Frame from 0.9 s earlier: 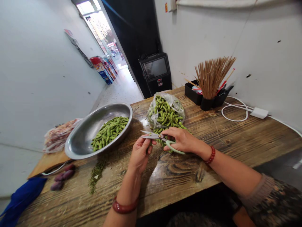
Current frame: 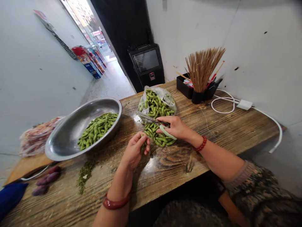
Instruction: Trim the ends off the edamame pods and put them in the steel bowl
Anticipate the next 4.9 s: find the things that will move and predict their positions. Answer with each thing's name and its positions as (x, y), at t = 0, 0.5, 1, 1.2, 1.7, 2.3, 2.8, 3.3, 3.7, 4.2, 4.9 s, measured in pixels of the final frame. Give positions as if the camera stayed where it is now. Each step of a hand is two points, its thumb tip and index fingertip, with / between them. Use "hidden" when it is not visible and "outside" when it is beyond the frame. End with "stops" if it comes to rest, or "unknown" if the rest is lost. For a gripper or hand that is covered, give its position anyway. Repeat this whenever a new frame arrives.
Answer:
scissors with pale green handles: (157, 123) (155, 125) (155, 126) (155, 131) (154, 133) (153, 133) (154, 134) (154, 131) (153, 132) (153, 134) (155, 130)
green edamame pod: hidden (155, 142) (142, 135) (140, 134) (135, 137) (135, 136) (136, 136) (136, 135) (130, 135) (133, 139) (136, 134)
left hand: (148, 136)/(147, 139) (158, 147)/(159, 142) (144, 135)/(146, 137) (141, 135)/(142, 133) (142, 135)/(141, 134) (141, 136)/(140, 135) (143, 136)/(143, 134) (142, 136)/(139, 133) (136, 134)/(134, 133) (141, 136)/(139, 134) (140, 134)/(140, 133)
right hand: (157, 132)/(155, 121) (157, 134)/(154, 123) (156, 136)/(154, 125) (156, 143)/(152, 128) (157, 150)/(151, 131) (157, 149)/(152, 130) (156, 150)/(151, 132) (155, 143)/(153, 132) (156, 147)/(152, 130) (156, 149)/(152, 132) (157, 141)/(153, 130)

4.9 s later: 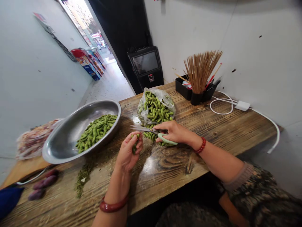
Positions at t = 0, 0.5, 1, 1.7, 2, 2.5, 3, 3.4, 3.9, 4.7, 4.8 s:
scissors with pale green handles: (154, 131) (159, 119) (158, 124) (159, 121) (157, 123) (153, 130) (150, 137) stops
left hand: (139, 136)/(139, 135) (142, 134)/(144, 138) (153, 151)/(154, 146) (151, 146)/(154, 146) (142, 139)/(144, 139) (140, 138)/(139, 138) (139, 136)/(141, 132) (138, 136)/(140, 137) (143, 138)/(141, 136) stops
right hand: (156, 142)/(153, 131) (158, 126)/(159, 118) (152, 128)/(151, 122) (155, 127)/(154, 120) (154, 132)/(153, 122) (153, 141)/(151, 128) (155, 147)/(149, 135) (155, 145)/(151, 133) (155, 147)/(150, 133) (155, 148)/(150, 134) (155, 147)/(150, 135)

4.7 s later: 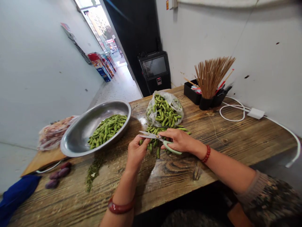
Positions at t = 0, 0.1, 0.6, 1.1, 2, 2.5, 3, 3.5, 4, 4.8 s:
scissors with pale green handles: (159, 138) (160, 138) (161, 133) (158, 137) (161, 130) (166, 125) (166, 126) (161, 136) stops
green edamame pod: hidden hidden hidden hidden hidden (150, 135) (151, 137) (145, 137) (145, 139) (142, 136)
left hand: (150, 138)/(151, 137) (151, 139)/(151, 137) (145, 136)/(144, 137) (149, 137)/(148, 139) unknown
right hand: (162, 149)/(158, 136) (163, 148)/(158, 137) (162, 147)/(160, 131) (162, 151)/(158, 135) (162, 139)/(161, 128) (164, 132)/(164, 121) (163, 134)/(163, 122) (163, 151)/(158, 133) (162, 150)/(158, 135) (163, 150)/(159, 132)

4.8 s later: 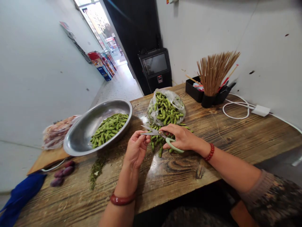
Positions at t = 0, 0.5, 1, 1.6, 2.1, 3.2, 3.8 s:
green edamame pod: hidden hidden hidden hidden (148, 143) (146, 137) (147, 134)
left hand: (147, 135)/(144, 133) (147, 135)/(144, 134) (147, 135)/(144, 134) (145, 136)/(144, 136) (151, 146)/(150, 146) (153, 137)/(153, 135) (148, 136)/(145, 134)
right hand: (165, 149)/(160, 131) (164, 148)/(160, 131) (164, 147)/(160, 132) (164, 141)/(162, 129) (164, 140)/(162, 128) (165, 148)/(160, 133) (164, 143)/(162, 128)

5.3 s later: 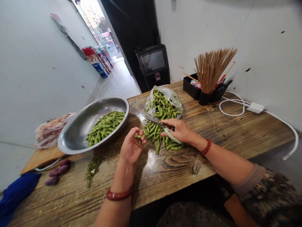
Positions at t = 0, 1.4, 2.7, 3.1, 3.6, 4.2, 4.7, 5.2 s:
scissors with pale green handles: (161, 125) (160, 129) (159, 132) (159, 132) (159, 132) (159, 129) stops
green edamame pod: hidden (147, 131) (143, 135) (142, 135) (143, 134) (141, 130) (143, 131) (139, 129)
left hand: (139, 130)/(139, 131) (150, 134)/(150, 134) (150, 134)/(151, 133) (150, 134)/(152, 132) (150, 134)/(150, 132) (143, 132)/(141, 129) (143, 132)/(142, 130) (138, 131)/(137, 130)
right hand: (161, 136)/(160, 123) (161, 140)/(158, 128) (161, 147)/(157, 130) (161, 147)/(156, 130) (161, 144)/(157, 131) (161, 143)/(158, 127) (161, 144)/(158, 128) (161, 139)/(158, 127)

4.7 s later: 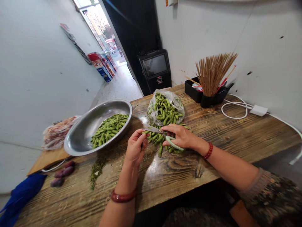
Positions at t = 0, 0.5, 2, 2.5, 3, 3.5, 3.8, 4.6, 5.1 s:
green edamame pod: (160, 151) (160, 151) (141, 137) (140, 136) (143, 137) stops
left hand: (147, 134)/(146, 132) (141, 133)/(140, 132) (151, 136)/(151, 134) (148, 134)/(145, 136) (151, 136)/(149, 136) (152, 137)/(151, 135) (153, 138)/(152, 136) (146, 134)/(143, 135) (148, 136)/(147, 133)

